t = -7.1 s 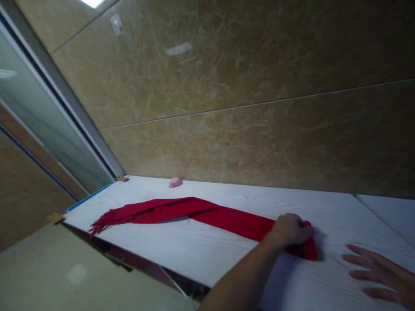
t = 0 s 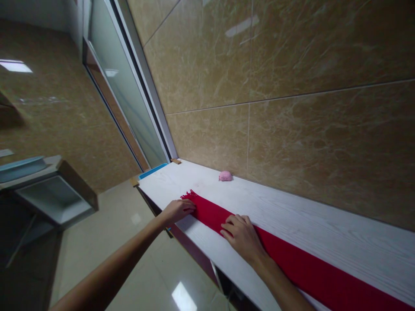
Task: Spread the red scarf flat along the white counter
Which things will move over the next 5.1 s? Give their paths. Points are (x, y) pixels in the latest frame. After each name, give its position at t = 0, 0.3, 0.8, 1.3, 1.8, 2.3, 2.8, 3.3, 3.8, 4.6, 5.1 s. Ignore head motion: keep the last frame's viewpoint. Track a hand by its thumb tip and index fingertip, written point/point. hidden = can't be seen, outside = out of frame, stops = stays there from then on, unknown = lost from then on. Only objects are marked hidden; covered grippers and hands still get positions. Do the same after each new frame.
red fringed scarf: (271, 246) (272, 246) (274, 249) (275, 249) (291, 258) (294, 260) (303, 264) (284, 262) (281, 262) (281, 261) (277, 260)
left hand: (192, 210)/(197, 212) (192, 210)/(195, 211) (188, 210)/(191, 211) (188, 213)/(191, 213) (209, 205)/(212, 206) (198, 207)/(193, 203) (200, 184)/(196, 191) (201, 194)/(195, 198) (197, 197)/(193, 199) (201, 194)/(197, 196) (193, 187)/(194, 188)
right hand: (222, 230)/(219, 230) (226, 228)/(224, 232) (224, 230)/(224, 235) (222, 233)/(224, 237) (241, 219)/(243, 218) (239, 224)/(246, 225) (244, 222)/(251, 229) (252, 237)/(265, 245) (252, 239)/(264, 245) (253, 237)/(264, 245) (256, 239)/(265, 243)

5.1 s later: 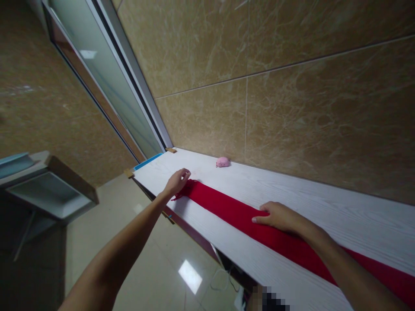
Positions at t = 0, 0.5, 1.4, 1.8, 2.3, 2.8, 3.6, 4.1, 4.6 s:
red fringed scarf: (276, 239) (279, 230) (281, 231) (281, 232) (284, 233) (287, 236) (306, 250) (312, 256) (313, 255)
left hand: (189, 175)/(190, 176) (189, 195)/(194, 195) (186, 197)/(190, 196) (186, 197)/(190, 197) (204, 186)/(203, 189) (216, 199)/(216, 186) (214, 197)/(215, 182) (262, 227)/(262, 206) (237, 205)/(237, 192)
right hand: (255, 221)/(264, 224) (234, 217)/(229, 210) (233, 223)/(230, 210) (234, 224)/(230, 210) (234, 225)/(230, 211) (234, 226)/(230, 211) (367, 199)/(361, 181) outside outside

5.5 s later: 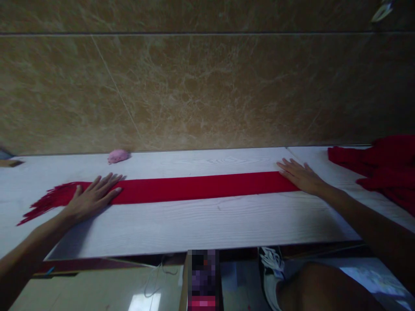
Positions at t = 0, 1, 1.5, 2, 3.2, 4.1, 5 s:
red fringed scarf: (185, 187) (198, 187) (189, 190) (189, 189) (213, 187) stops
right hand: (280, 172)/(275, 165) (285, 169)/(279, 162) (284, 175)/(279, 166) (310, 155)/(300, 164) (305, 154)/(311, 164) (315, 162)/(306, 162) (332, 186)/(325, 175)

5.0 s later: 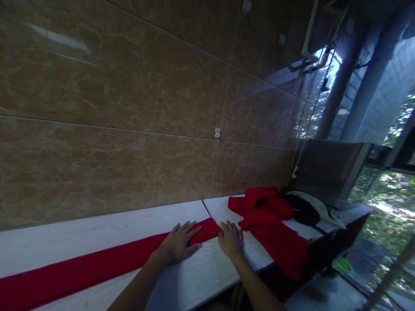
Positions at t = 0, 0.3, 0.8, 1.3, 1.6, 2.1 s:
red fringed scarf: (110, 263) (110, 261) (111, 261) (114, 258) (106, 262) (134, 259)
left hand: (202, 245)/(200, 227) (204, 244)/(201, 226) (204, 244)/(201, 226) (203, 244)/(197, 223) (203, 244)/(198, 224) (116, 282)/(128, 246)
right hand: (222, 233)/(220, 223) (221, 233)/(221, 222) (222, 222)/(215, 215) (201, 216)/(199, 209) (199, 216)/(196, 209) (210, 220)/(208, 217)

